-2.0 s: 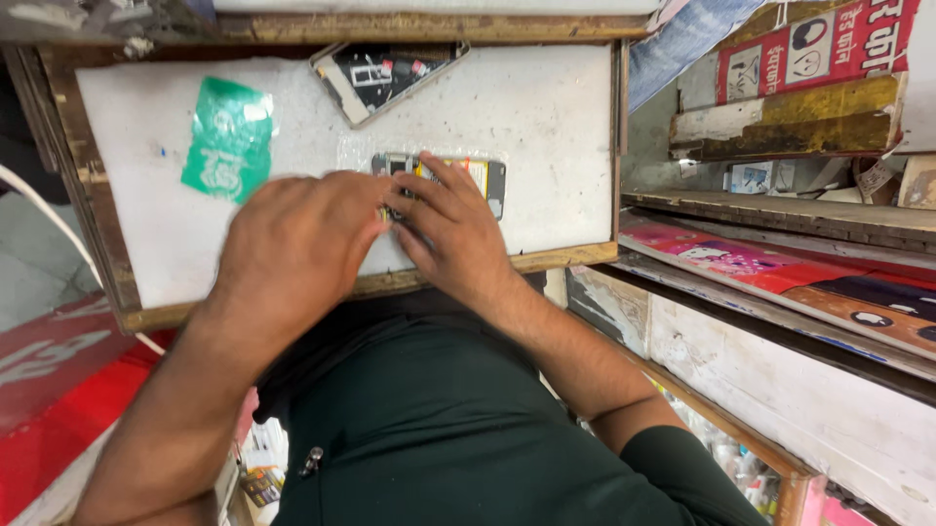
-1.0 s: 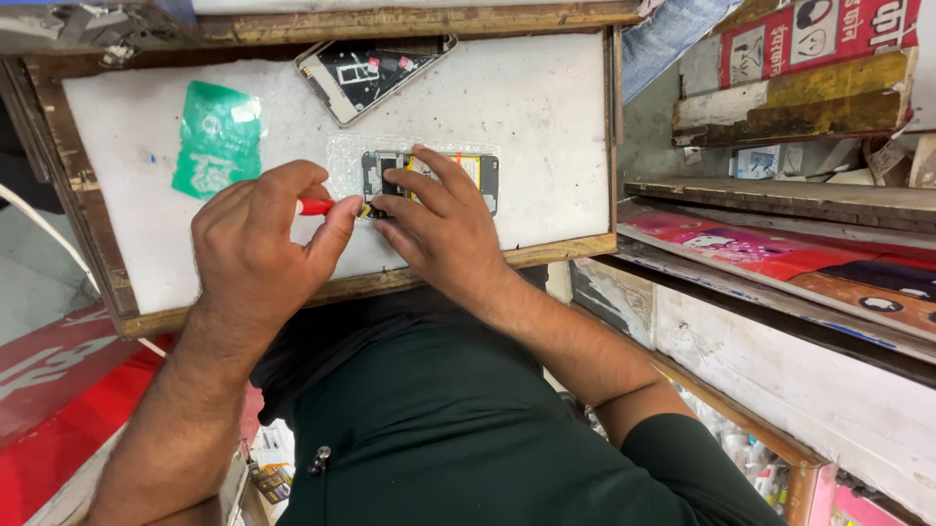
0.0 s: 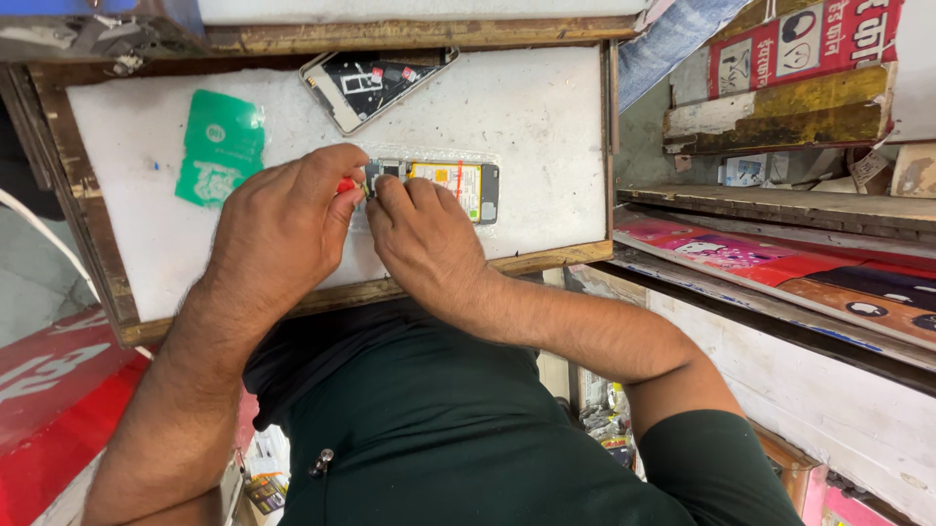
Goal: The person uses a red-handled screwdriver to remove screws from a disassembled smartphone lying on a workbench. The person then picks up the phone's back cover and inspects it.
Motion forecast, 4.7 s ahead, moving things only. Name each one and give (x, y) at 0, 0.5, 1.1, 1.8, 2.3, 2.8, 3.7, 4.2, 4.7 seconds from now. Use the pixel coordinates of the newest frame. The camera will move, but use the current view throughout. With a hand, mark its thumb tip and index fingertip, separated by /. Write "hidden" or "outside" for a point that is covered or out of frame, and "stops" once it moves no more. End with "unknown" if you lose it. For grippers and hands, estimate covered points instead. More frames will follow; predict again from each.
red-handled screwdriver: (347, 186) (348, 181) (347, 174) (352, 186) (348, 182) (326, 173) (301, 184) (260, 166) (311, 180)
left hand: (360, 192)/(354, 153) (360, 190)/(353, 158) (376, 182)/(346, 146) (361, 201)/(363, 161) (360, 198)/(359, 152) (354, 171)/(328, 143) (325, 177)/(291, 154) (286, 157)/(233, 144) (337, 173)/(300, 143)
right hand: (394, 230)/(381, 201) (390, 217)/(382, 192) (376, 108)/(383, 94) (388, 188)/(380, 169) (387, 197)/(377, 179) (379, 194)/(373, 172) (368, 202)/(360, 186) (355, 193)/(342, 159) (399, 149)/(393, 137)

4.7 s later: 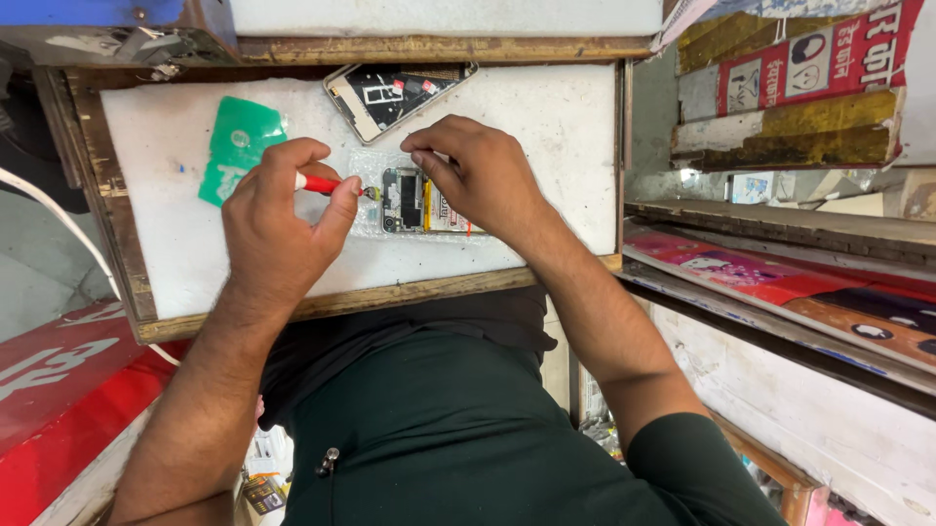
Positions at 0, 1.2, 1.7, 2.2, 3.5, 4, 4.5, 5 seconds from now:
red-handled screwdriver: (328, 186) (381, 147) (381, 145) (374, 135) (368, 141) (321, 146) (189, 146) (157, 167)
left hand: (353, 180)/(319, 149) (398, 160)/(379, 120) (404, 152)/(379, 119) (402, 149)/(364, 118) (387, 157)/(372, 106) (356, 144)/(309, 115) (223, 140)/(161, 118) (188, 150)/(123, 143)
right hand: (414, 158)/(408, 146) (407, 190)/(406, 160) (406, 191)/(406, 164) (406, 187)/(403, 161) (403, 178)/(397, 154) (382, 137)/(383, 127) (365, 144)/(357, 129) (288, 189)/(284, 180)

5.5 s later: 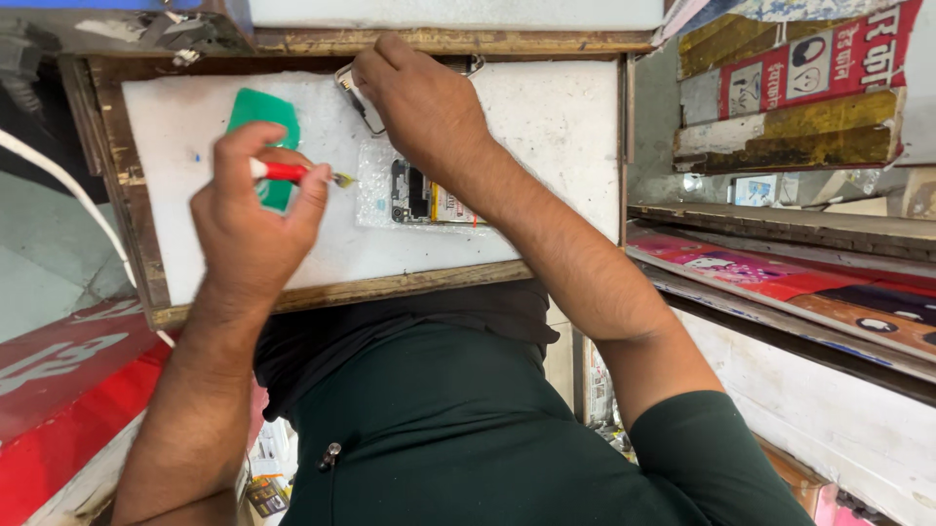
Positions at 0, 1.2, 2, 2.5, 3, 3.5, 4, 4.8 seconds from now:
red-handled screwdriver: (292, 172) hidden (385, 156) (376, 151) (359, 154) (358, 183) (333, 197) (344, 224)
left hand: (319, 164)/(275, 136) (403, 174)/(413, 136) (394, 170)/(401, 119) (387, 168)/(385, 115) (391, 164)/(360, 119) (390, 190)/(359, 149) (364, 194)/(322, 165) (370, 222)/(340, 188)
right hand: (356, 79)/(352, 61) (428, 210)/(420, 189) (414, 196)/(405, 169) (407, 194)/(402, 168) (404, 194)/(402, 164) (412, 185)/(389, 157) (401, 182)/(390, 160) (401, 177)/(390, 165)

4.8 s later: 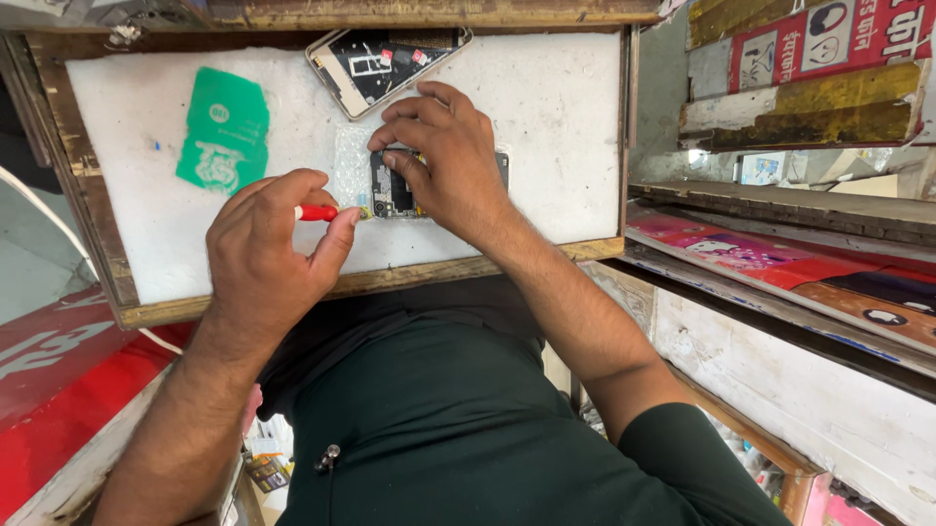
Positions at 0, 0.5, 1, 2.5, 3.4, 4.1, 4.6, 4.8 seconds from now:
red-handled screwdriver: (325, 213) (334, 214) hidden (379, 195) (330, 178) (334, 155) (334, 133) (336, 134)
left hand: (354, 210)/(319, 175) (363, 207)/(333, 177) (375, 231)/(389, 207) (374, 204)/(382, 177) (358, 182)/(331, 114) (372, 157)/(356, 139) (382, 152)/(363, 146) (380, 153)/(366, 145)
right hand: (388, 160)/(377, 147) (389, 160)/(378, 147) (390, 156)/(378, 143) (392, 206)/(383, 125) (394, 165)/(382, 132) (397, 162)/(385, 133) (398, 169)/(378, 133) (396, 175)/(381, 131)

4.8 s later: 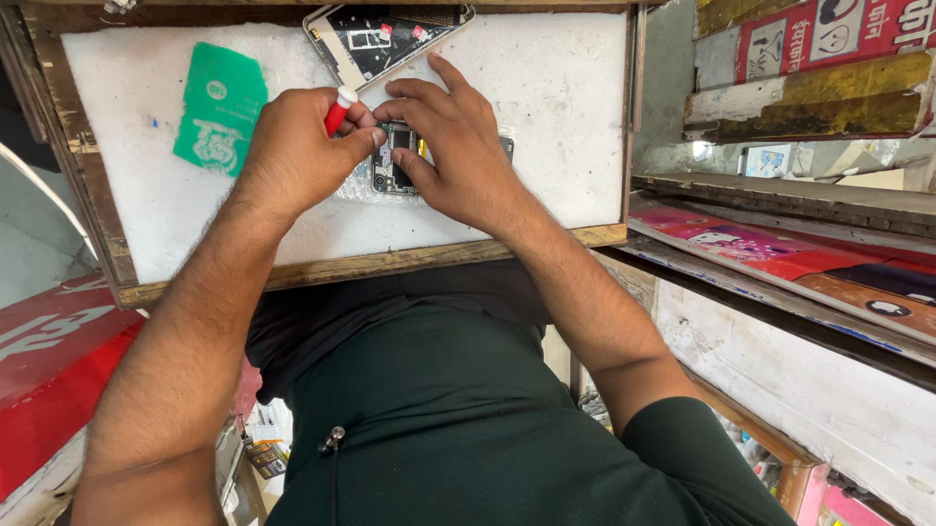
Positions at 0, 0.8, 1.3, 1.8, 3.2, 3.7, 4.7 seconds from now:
red-handled screwdriver: (336, 117) (335, 115) (335, 114) (343, 116) (346, 181) (353, 184) (358, 189)
left hand: (381, 138)/(367, 129) (380, 133)/(362, 133) (381, 134)/(359, 131) (381, 133)/(364, 129) (386, 188)/(373, 160) (389, 194)/(377, 152) (391, 192)/(377, 148)

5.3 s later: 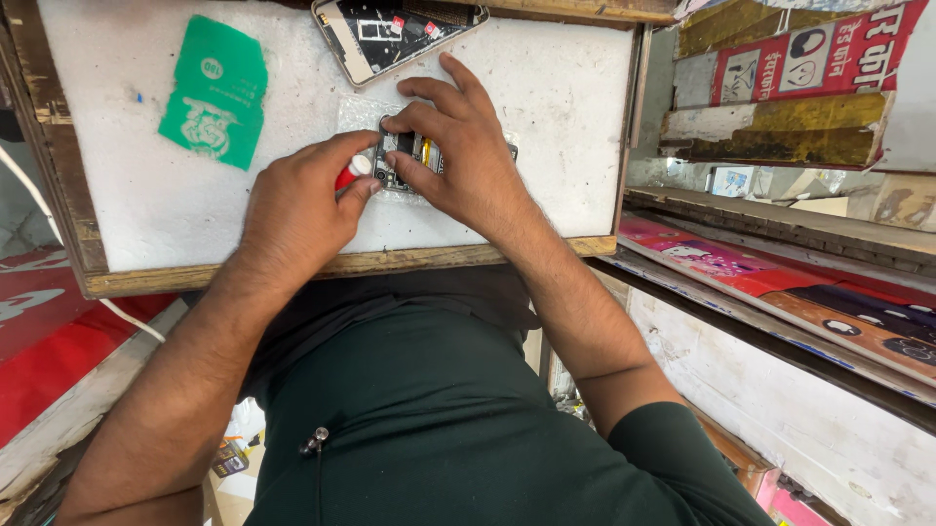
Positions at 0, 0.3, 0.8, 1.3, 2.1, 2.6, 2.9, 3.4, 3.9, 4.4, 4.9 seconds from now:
red-handled screwdriver: (347, 175) (348, 163) (344, 158) (324, 125) (356, 130) (355, 117) (359, 109) (360, 110) (363, 106) (345, 161) (306, 114)
left hand: (381, 183)/(375, 132) (378, 182)/(369, 145) (382, 184)/(365, 135) (354, 131)/(348, 101) (375, 141)/(369, 114) (377, 137)/(366, 113) (378, 142)/(365, 118) (383, 141)/(365, 103) (392, 138)/(363, 115) (371, 187)/(345, 181) (321, 131)/(312, 106)
right hand: (392, 161)/(392, 127) (397, 175)/(393, 129) (393, 159)/(398, 133) (384, 175)/(394, 116) (381, 198)/(392, 104) (375, 196)/(391, 105) (377, 196)/(389, 107) (378, 195)/(386, 121) (384, 177)/(390, 121) (389, 168)/(390, 127) (381, 173)/(390, 127)

